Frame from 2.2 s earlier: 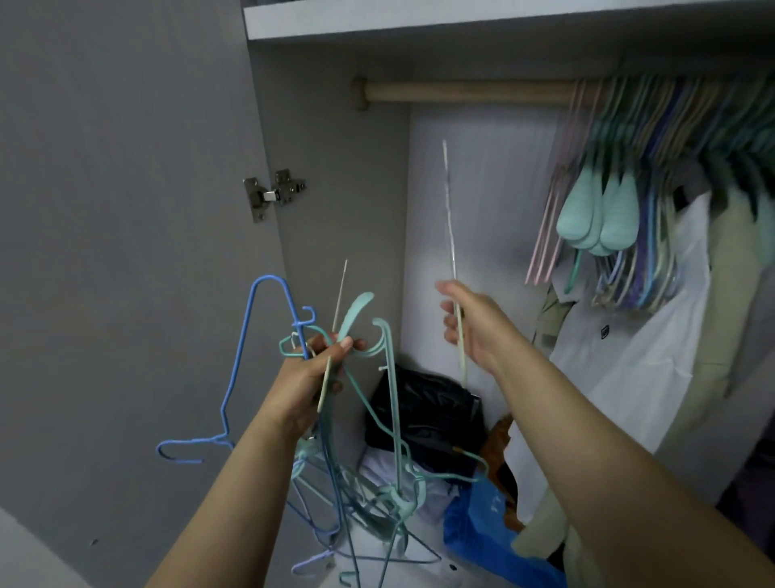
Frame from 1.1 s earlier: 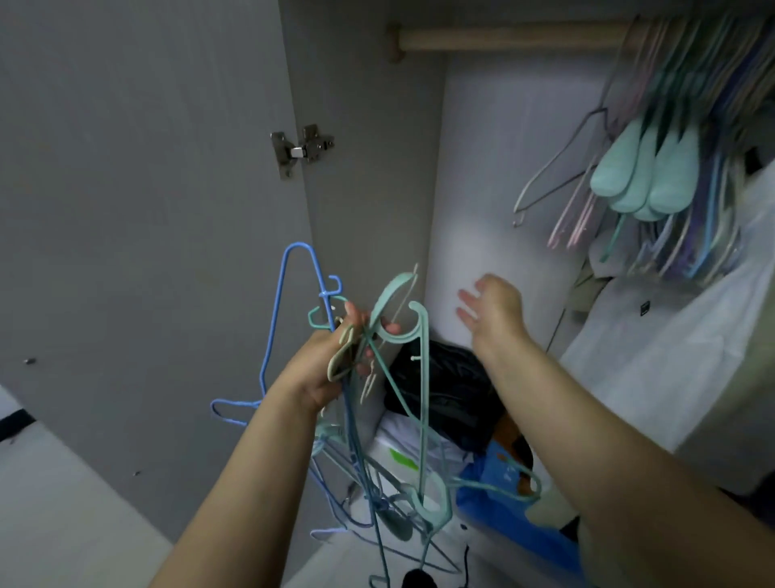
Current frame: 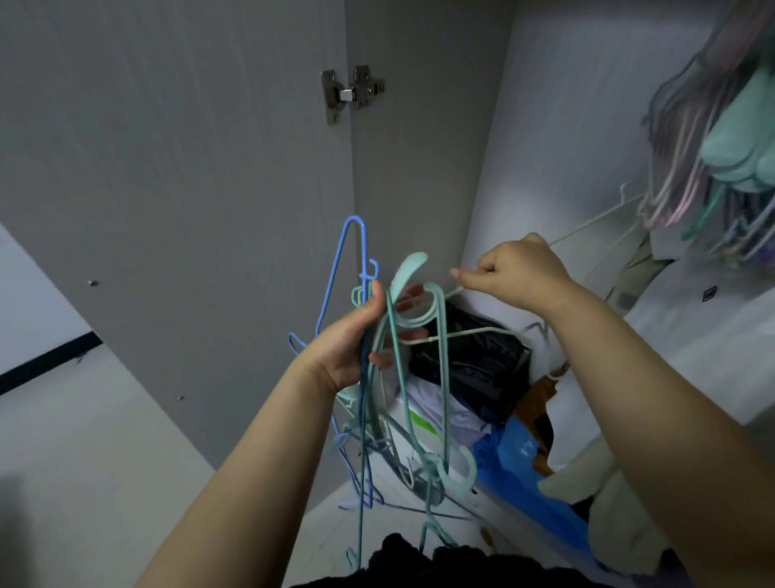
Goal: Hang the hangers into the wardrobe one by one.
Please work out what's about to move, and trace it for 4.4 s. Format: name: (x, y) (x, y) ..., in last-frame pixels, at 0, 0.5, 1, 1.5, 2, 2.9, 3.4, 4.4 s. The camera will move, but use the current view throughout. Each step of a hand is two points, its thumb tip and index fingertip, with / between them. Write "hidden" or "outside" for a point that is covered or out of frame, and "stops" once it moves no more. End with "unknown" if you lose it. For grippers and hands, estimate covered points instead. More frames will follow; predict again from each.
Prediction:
bunch of blue and green hangers: (381, 388) (350, 392) (338, 390) (353, 373) (371, 358) (400, 349) (386, 362) (329, 369)
cream wire hanger: (527, 279) (531, 279) (491, 278) (509, 257) (506, 242) (538, 232) (504, 323) (505, 388)
mint plastic hanger: (421, 376) (378, 364) (362, 373) (385, 367) (403, 360) (437, 352) (416, 363) (357, 361)
green wire hanger: (394, 436) (367, 428) (354, 438) (355, 414) (377, 402) (406, 390) (392, 403) (342, 416)
left hand: (384, 282)/(424, 296) (359, 283)/(376, 312) (312, 280)/(330, 321) (342, 269)/(360, 315) (336, 246)/(382, 301) (360, 234)/(420, 298) (350, 248)/(402, 298) (306, 256)/(351, 309)
right hand: (450, 267)/(504, 283) (463, 292)/(488, 285) (397, 289)/(405, 290) (403, 256)/(466, 267) (427, 237)/(442, 266) (448, 214)/(444, 230) (453, 242)/(439, 256) (502, 305)/(498, 317)

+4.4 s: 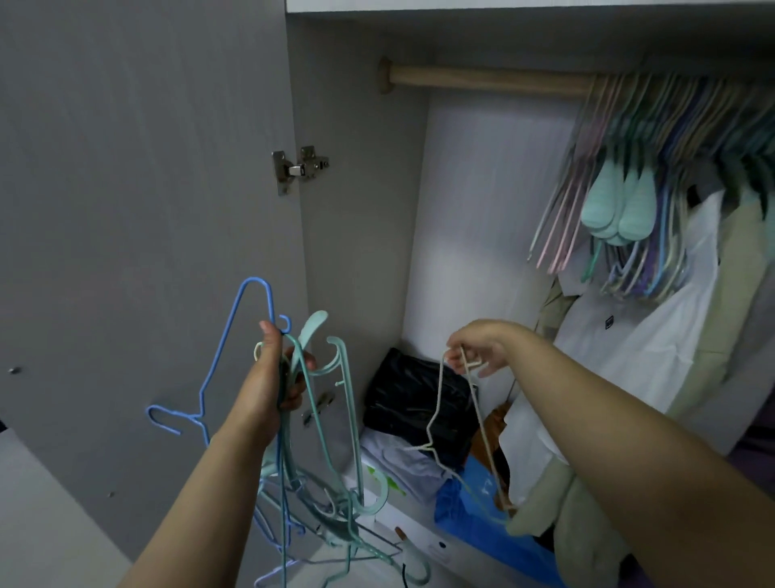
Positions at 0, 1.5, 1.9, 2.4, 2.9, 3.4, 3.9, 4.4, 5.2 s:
bunch of blue and green hangers: (297, 430) (305, 409) (271, 455) (257, 463) (249, 480) (278, 480) (281, 483) (256, 486) (258, 482)
cream wire hanger: (466, 424) (449, 248) stops
mint plastic hanger: hidden (352, 454) (326, 478) (320, 502) (308, 528) (331, 564) (379, 575) (375, 505) (329, 530)
cream wire hanger: hidden hidden hidden hidden hidden hidden (306, 448) (287, 467) (319, 408)
mint plastic hanger: (325, 418) (336, 373) (292, 408) (278, 427) (277, 438) (309, 437) (315, 460) (281, 488) (272, 480)
green wire hanger: (315, 479) (353, 416) (334, 433) (321, 466) (315, 475) (342, 494) (311, 516) (282, 537) (284, 547)
left hand: (268, 319)/(315, 367) (287, 305)/(301, 329) (208, 356)/(226, 379) (185, 351)/(212, 384) (199, 357)/(214, 389) (259, 355)/(266, 385) (273, 374)/(285, 405) (231, 387)/(255, 410) (214, 370)/(249, 406)
right hand: (452, 347)/(450, 359) (495, 256)/(495, 267) (453, 464)/(454, 451) (403, 512)/(384, 501) (382, 504)/(390, 494) (344, 491)/(375, 481) (334, 503)/(328, 501) (382, 431)/(373, 438) (317, 532)/(319, 531)

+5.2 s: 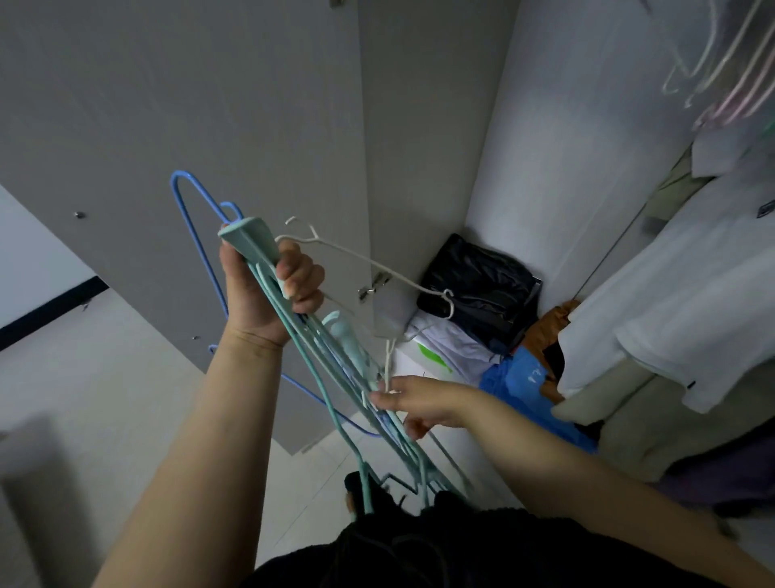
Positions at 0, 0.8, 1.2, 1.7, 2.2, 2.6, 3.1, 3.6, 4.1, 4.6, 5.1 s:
bunch of blue and green hangers: (315, 346) (318, 341) (327, 319) (334, 325) (353, 324) (350, 307) (369, 290) (374, 290) (367, 271) (363, 276) (342, 275)
mint plastic hanger: (381, 394) (427, 376) (427, 369) (426, 368) (428, 360) (419, 337) (426, 316) (450, 308) (445, 291) (443, 301) (455, 275)
cream wire hanger: (375, 285) (413, 274) (416, 264) (403, 258) (406, 229) (392, 198) (420, 137) (451, 133) (438, 137) (439, 187) (416, 142)
mint plastic hanger: (327, 346) (342, 322) (356, 304) (369, 290) (379, 279) (377, 262) (387, 232) (425, 216) (404, 202) (402, 218) (365, 233)
green wire hanger: (339, 406) (326, 412) (371, 369) (386, 365) (397, 361) (390, 358) (412, 383) (390, 415) (396, 405) (393, 405) (420, 396)
left hand: (261, 228)/(302, 271) (256, 226)/(302, 273) (267, 211)/(307, 234) unknown
right hand: (370, 394)/(372, 393) (417, 361)/(418, 361) (407, 349)/(413, 342) (396, 350)/(392, 349) (401, 332)/(396, 329) (393, 315)/(383, 313) (402, 288)/(382, 274) (413, 283)/(401, 276) (429, 313)/(398, 258) (419, 300)/(409, 252) (445, 269)/(419, 242)

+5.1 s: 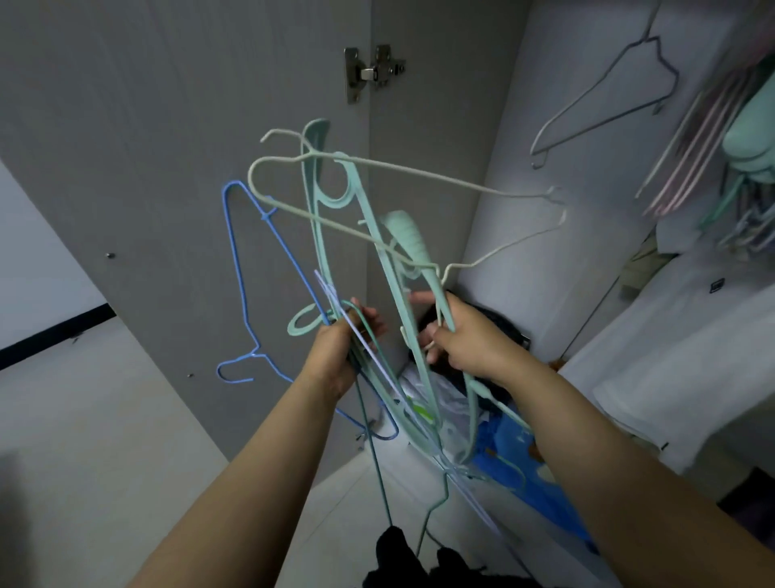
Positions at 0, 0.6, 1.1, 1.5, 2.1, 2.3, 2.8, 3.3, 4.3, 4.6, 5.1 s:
bunch of blue and green hangers: (339, 321) (315, 319) (325, 288) (311, 288) (331, 281) (321, 281) (353, 317) (359, 337) (299, 305) (337, 287) (367, 284)
mint plastic hanger: (442, 327) (501, 336) (458, 380) (472, 382) (466, 424) (453, 412) (494, 408) (508, 367) (515, 305) (489, 294) (512, 293)
cream wire hanger: (412, 212) (436, 207) (421, 316) (392, 314) (384, 356) (375, 356) (355, 365) (378, 387) (374, 345) (399, 306) (395, 314)
mint plastic hanger: (363, 285) (322, 295) (321, 252) (325, 254) (394, 285) (373, 279) (405, 328) (413, 343) (340, 285) (389, 273) (438, 281)
green wire hanger: (406, 443) (396, 430) (406, 413) (377, 405) (340, 405) (325, 417) (321, 445) (326, 463) (355, 425) (370, 418) (373, 406)
left hand: (362, 303)/(374, 317) (324, 296)/(348, 320) (358, 262)/(382, 265) (338, 273)/(365, 276) (356, 298)/(357, 300) (337, 293)/(346, 299) (376, 327)/(361, 335) (383, 339)/(379, 346) (319, 293)/(323, 304) (366, 275)/(359, 289) (396, 291)/(389, 298)
right hand: (433, 322)/(411, 296) (475, 307)/(464, 297) (445, 371)/(450, 374) (450, 389)/(453, 401) (434, 416)/(431, 403) (452, 401)/(438, 397) (452, 369)/(446, 369) (483, 312)/(474, 309) (532, 337)/(522, 331) (495, 327)/(487, 310) (526, 324)/(513, 310)

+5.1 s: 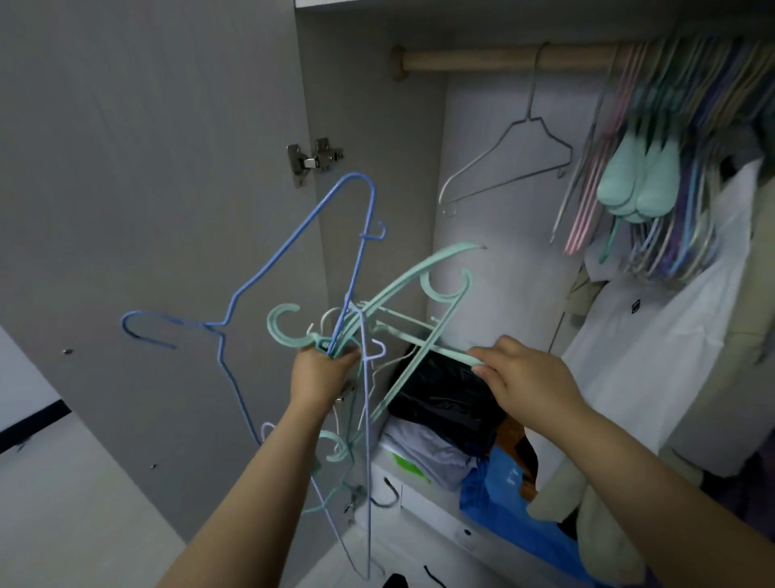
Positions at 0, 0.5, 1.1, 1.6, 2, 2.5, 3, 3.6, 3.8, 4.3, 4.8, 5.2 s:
bunch of blue and green hangers: (327, 346) (320, 347) (274, 308) (256, 271) (276, 271) (274, 283) (257, 297) (306, 295) (308, 295) (295, 315) (362, 342) (381, 360)
mint plastic hanger: (430, 342) (461, 336) (402, 250) (457, 98) (516, 113) (542, 181) stops
cream wire hanger: (357, 370) (381, 377) (315, 358) (337, 315) (348, 321) (390, 323) (396, 283) (534, 111) (563, 131) (518, 214) stops
mint plastic hanger: (394, 333) (380, 342) (336, 295) (308, 231) (335, 246) (310, 253) (275, 247) (346, 265) (349, 271) (331, 280) (407, 332) (414, 336)
green wire hanger: (345, 467) (338, 472) (300, 439) (320, 386) (331, 390) (362, 411) (385, 396) (393, 395) (395, 395) (397, 406) (416, 476) (355, 580)
left hand: (356, 348)/(350, 356) (351, 346)/(349, 352) (301, 297)/(294, 320) (283, 244)/(282, 268) (308, 254)/(302, 277) (297, 257)/(316, 268) (291, 275)/(294, 274) (329, 275)/(328, 285) (331, 267)/(337, 283) (315, 281)/(329, 292) (376, 295)/(398, 318) (372, 311)/(390, 331)
right hand: (476, 363)/(465, 352) (517, 327)/(507, 329) (415, 253)/(411, 260) (439, 116)/(454, 107) (479, 116)/(495, 107) (513, 216)/(546, 190) (486, 307)/(494, 339) (540, 161)/(551, 102) (557, 173)/(564, 149) (462, 302)/(493, 259) (376, 286)/(394, 267) (400, 291)/(390, 288)

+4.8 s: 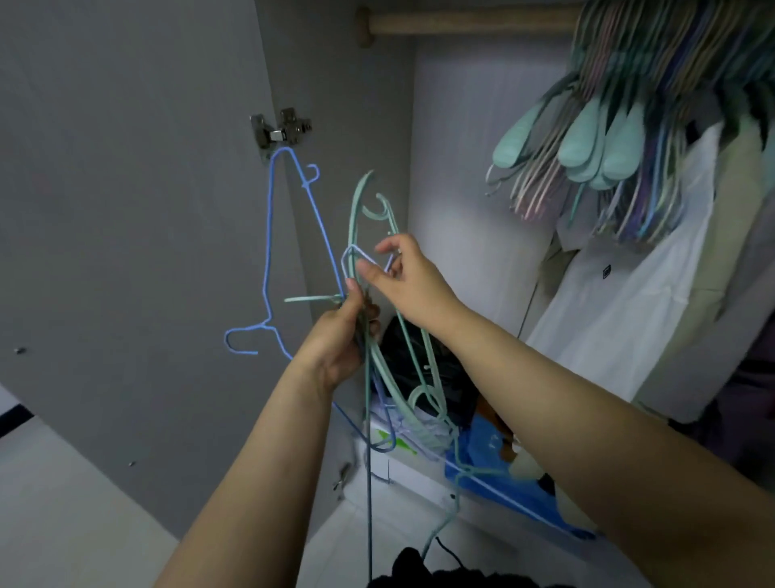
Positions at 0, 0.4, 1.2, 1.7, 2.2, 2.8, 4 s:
bunch of blue and green hangers: (345, 321) (366, 338) (370, 339) (375, 363) (365, 356) (342, 364) (352, 362)
mint plastic hanger: (390, 309) (398, 313) (417, 314) (417, 331) (429, 320) (416, 356) (447, 317)
green wire hanger: (409, 449) (354, 549) stops
left hand: (357, 273)/(380, 295) (353, 290)/(373, 309) (375, 305)/(382, 301) (370, 324)/(380, 325) (368, 333)/(378, 354) (323, 320)/(354, 322) (339, 294)/(376, 323)
right hand: (357, 263)/(374, 243) (381, 267)/(371, 266) (404, 276)/(398, 282) (454, 234)/(440, 253) (492, 238)/(469, 253) (471, 262)/(455, 271) (450, 219)/(451, 234)

